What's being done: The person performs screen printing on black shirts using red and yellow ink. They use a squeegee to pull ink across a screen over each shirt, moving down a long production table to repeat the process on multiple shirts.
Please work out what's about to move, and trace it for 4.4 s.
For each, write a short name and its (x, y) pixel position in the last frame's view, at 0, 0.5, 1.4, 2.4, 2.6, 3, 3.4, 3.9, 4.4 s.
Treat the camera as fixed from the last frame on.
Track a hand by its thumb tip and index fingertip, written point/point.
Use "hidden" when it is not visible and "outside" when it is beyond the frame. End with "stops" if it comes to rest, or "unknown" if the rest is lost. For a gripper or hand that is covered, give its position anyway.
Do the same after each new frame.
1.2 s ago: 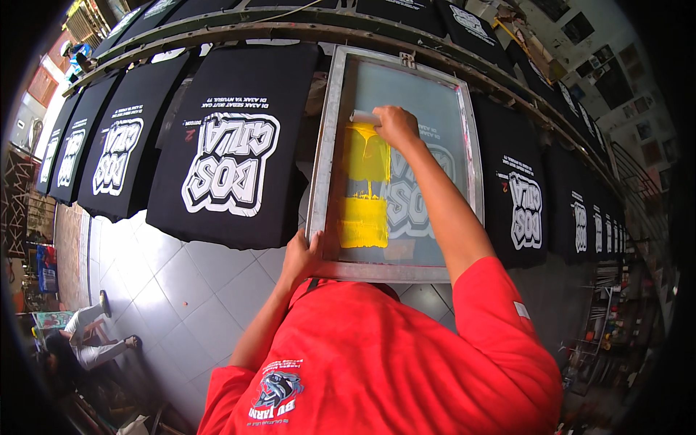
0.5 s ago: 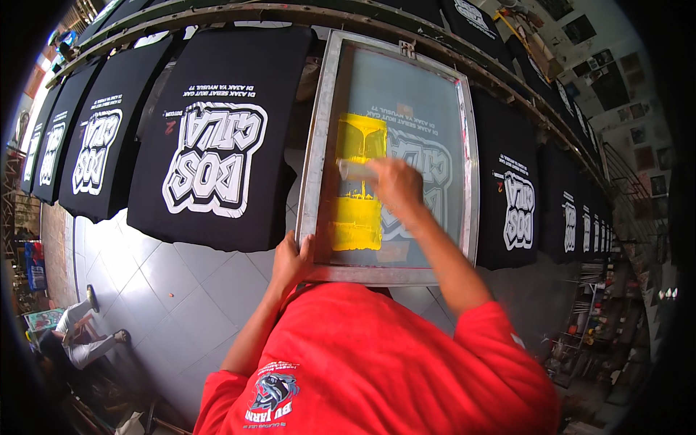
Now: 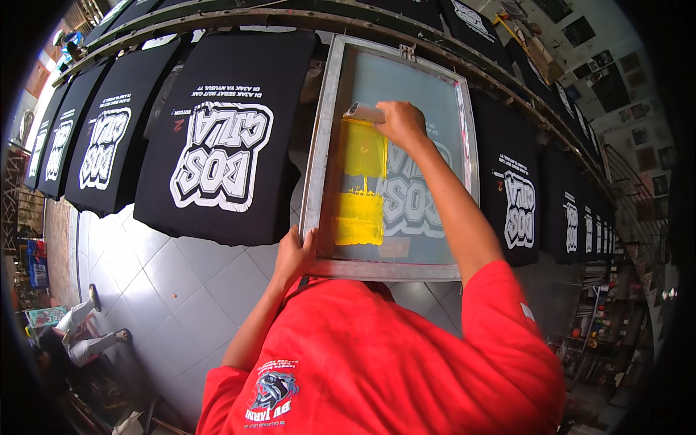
aluminum screen printing frame: (394, 156) (398, 163) (394, 166) (200, 145) (200, 142) (204, 138) (210, 137) stops
metal-handled squeegee: (368, 113) (355, 253) (97, 225) (97, 225) (97, 225) (97, 225) (97, 225) (97, 225) (116, 221)
left hand: (313, 228)/(303, 239) (312, 223)/(305, 231) (283, 227)/(281, 235) (122, 196)/(128, 205) (128, 195)/(134, 203) (134, 197)/(138, 205) (139, 199)/(145, 205) stops
right hand: (378, 126)/(379, 117) (355, 267)/(360, 248) (482, 248)/(470, 257) (286, 235)/(293, 246) (296, 233)/(301, 245) (306, 230)/(308, 244) (315, 227)/(317, 242) (284, 228)/(307, 225) (163, 246)/(155, 219)

